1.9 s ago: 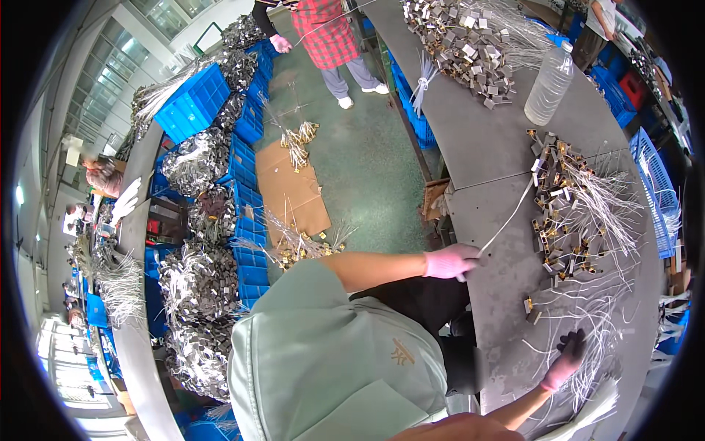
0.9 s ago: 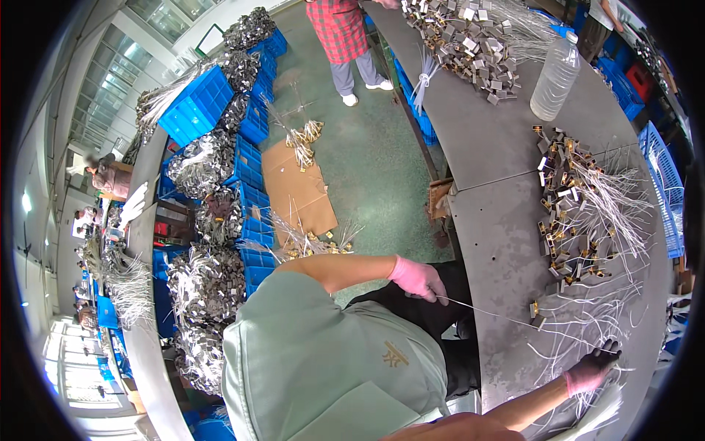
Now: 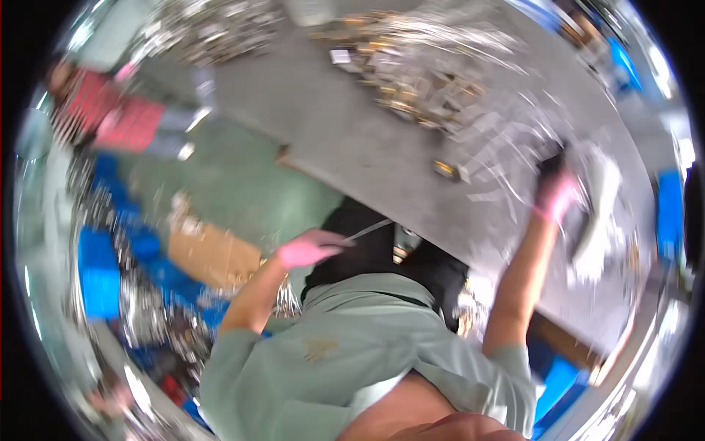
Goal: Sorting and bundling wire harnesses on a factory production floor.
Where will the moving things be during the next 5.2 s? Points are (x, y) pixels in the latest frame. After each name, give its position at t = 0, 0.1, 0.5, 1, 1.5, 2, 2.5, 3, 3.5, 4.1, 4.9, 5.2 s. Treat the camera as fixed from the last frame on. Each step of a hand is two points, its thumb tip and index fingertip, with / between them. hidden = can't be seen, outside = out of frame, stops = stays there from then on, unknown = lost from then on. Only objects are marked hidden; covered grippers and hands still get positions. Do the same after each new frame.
white wire harness with metal connector: (424, 207) (428, 200) (436, 202) (437, 155) hidden hidden hidden hidden hidden hidden hidden hidden
white wire harness with brass connector: hidden hidden hidden hidden hidden (406, 71) (409, 68) (373, 74) (364, 167) (375, 165) (401, 169) (426, 153)
left hand: (341, 251)/(352, 244) (333, 252)/(343, 246) (350, 250)/(360, 246) (379, 161)/(394, 173) (404, 97)/(400, 91) (399, 96)/(395, 90) (390, 94)/(391, 89) (362, 110)/(359, 113) (288, 262)/(296, 259) (281, 250)/(287, 240) (331, 228)/(343, 227) (365, 199)/(380, 192)
right hand: (551, 161)/(562, 148) (563, 140)/(552, 130) (469, 168)/(463, 170) (410, 171)/(406, 182) (489, 146)/(478, 138) (409, 128)/(403, 121) (405, 124)/(400, 117) (391, 132)/(382, 126) (412, 112)/(401, 106) (470, 105)/(462, 99) (426, 142)/(421, 148) (410, 162)/(405, 167)

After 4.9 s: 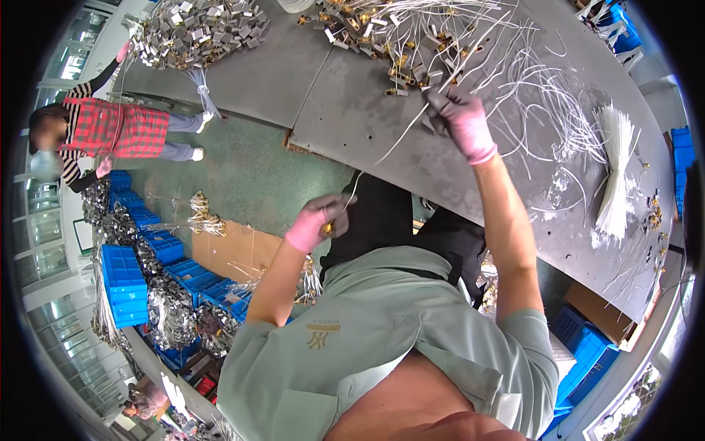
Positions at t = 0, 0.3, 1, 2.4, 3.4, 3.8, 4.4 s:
white wire harness with brass connector: (403, 135) (426, 114) (444, 116) (544, 161) (509, 200) (556, 216) hidden
left hand: (342, 204)/(354, 203) (370, 169)/(385, 161) (399, 132)/(409, 122) (483, 133)/(485, 130) (478, 129)/(480, 129) (473, 115)/(478, 107) (617, 240)/(623, 192)
right hand: (423, 103)/(420, 110) (409, 124)/(406, 131) (424, 135)/(421, 141) (534, 159)/(518, 159) (542, 211)/(544, 212) (583, 236)/(584, 224) (601, 254)/(598, 247)

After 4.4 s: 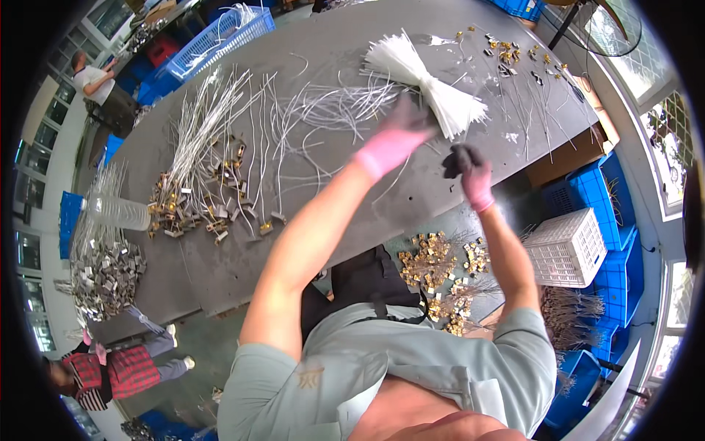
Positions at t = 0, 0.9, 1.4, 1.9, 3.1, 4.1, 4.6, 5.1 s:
white wire harness with metal connector: hidden (211, 204) (223, 257) (233, 292) (245, 299) (240, 283) (239, 274) (217, 241)
left hand: (437, 131)/(409, 93) (231, 227)/(227, 227) (239, 309)/(246, 306) (251, 344)/(257, 339) (285, 392)/(288, 391) (276, 374)/(280, 371) (265, 353)/(273, 349) (220, 263)/(224, 256)
right hand: (457, 150)/(451, 148) (305, 213)/(302, 213) (236, 232)/(231, 232) (245, 278)/(242, 281) (215, 241)/(215, 243) (212, 200)/(213, 203) (229, 273)/(234, 271) (233, 255)/(233, 256)

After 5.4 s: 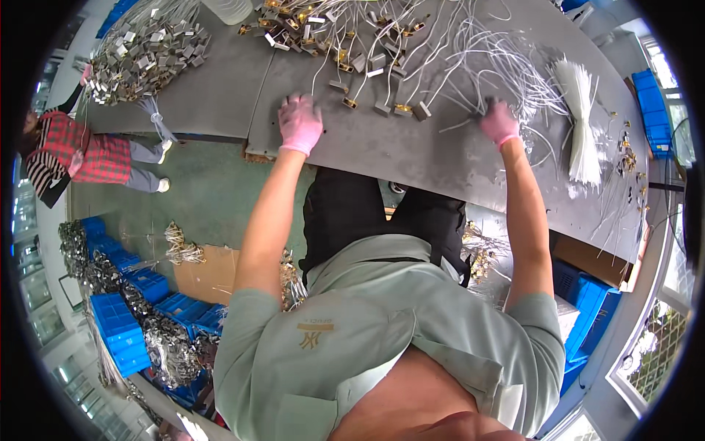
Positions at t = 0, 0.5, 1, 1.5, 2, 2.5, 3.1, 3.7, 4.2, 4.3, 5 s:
white wire harness with metal connector: (326, 57) (278, 109) (391, 123) (419, 137) (421, 128) (427, 123) (403, 112) (432, 95) (438, 57) (447, 73) (447, 73)
white wire harness with metal connector: hidden hidden hidden hidden hidden hidden hidden hidden hidden (349, 64) (332, 120)
left hand: (316, 107)/(307, 96) (250, 214)/(252, 210) (295, 236)/(297, 240) (308, 229)/(315, 223) (300, 224)/(306, 204) (297, 224)/(303, 202) (344, 194)/(359, 175) (343, 137)/(358, 132) (354, 77)/(332, 58) (346, 85)/(332, 68) (289, 248)/(290, 252)
right hand: (477, 111)/(488, 104) (493, 111)/(488, 111) (466, 105)/(461, 101) (495, 89)/(487, 85) (490, 87)/(480, 83) (504, 85)/(498, 83) (392, 119)/(382, 122) (364, 142)/(362, 144) (429, 94)/(420, 94) (401, 127)/(393, 122) (356, 89)/(348, 86)

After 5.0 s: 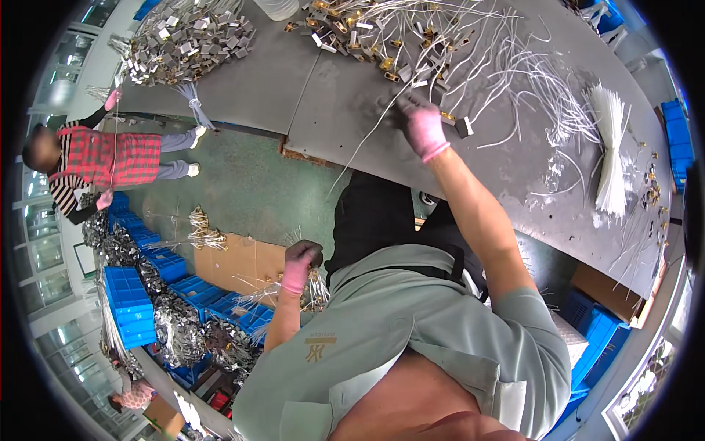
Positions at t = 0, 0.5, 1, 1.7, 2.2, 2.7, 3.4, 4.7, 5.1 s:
white wire harness with metal connector: (374, 127) (397, 129) (412, 120) hidden hidden hidden hidden hidden hidden
white wire harness with metal connector: hidden hidden hidden hidden (397, 51) (367, 144) (381, 159) hidden hidden
left hand: (317, 248)/(318, 252) (315, 235)/(313, 246) (354, 183)/(356, 184) (383, 79)/(369, 63) (388, 90)/(385, 85) (333, 225)/(331, 231) (319, 236)/(317, 245) (398, 65)/(378, 38) (387, 59)/(382, 46)
right hand: (401, 99)/(393, 95) (455, 82)/(447, 80) (384, 150)/(388, 156) (515, 127)/(516, 123) (530, 124)/(520, 115) (387, 110)/(378, 106) (479, 69)/(471, 59) (502, 110)/(513, 100) (533, 150)/(533, 133)

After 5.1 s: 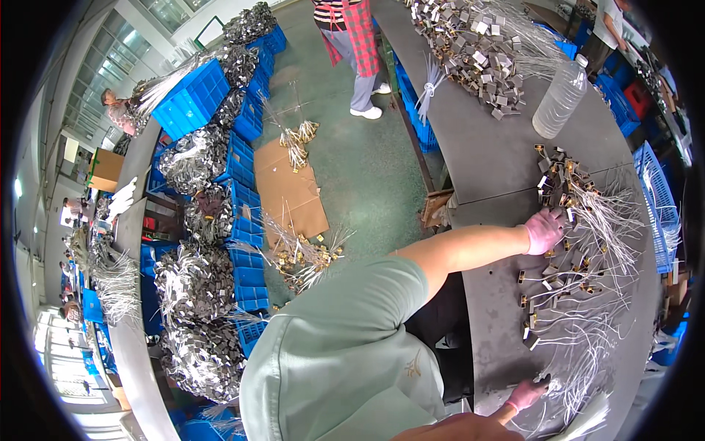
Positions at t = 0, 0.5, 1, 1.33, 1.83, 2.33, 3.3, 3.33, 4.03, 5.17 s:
white wire harness with metal connector: (575, 218) (568, 212) (543, 208) (506, 206) (468, 258) (477, 278) (496, 285) (497, 288) (509, 267) (549, 307)
white wire harness with metal connector: hidden hidden hidden (516, 208) (506, 211) (506, 211) (506, 211) (506, 211) (506, 211) (460, 153)
left hand: (550, 240)/(557, 229) (532, 236)/(538, 231) (491, 229)/(497, 222) (439, 230)/(440, 229) (384, 289)/(391, 286) (378, 289)/(385, 286) (390, 288)/(397, 285) (394, 291)/(401, 289) (486, 260)/(489, 267) (370, 199)/(366, 208)
right hand: (538, 383)/(550, 375) (558, 379)/(555, 377) (534, 375)/(536, 371) (545, 370)/(546, 362) (518, 303)/(519, 291) (550, 297)/(548, 286) (542, 304)/(533, 303) (539, 304)/(531, 304) (487, 292)/(480, 295) (523, 440)/(522, 440)

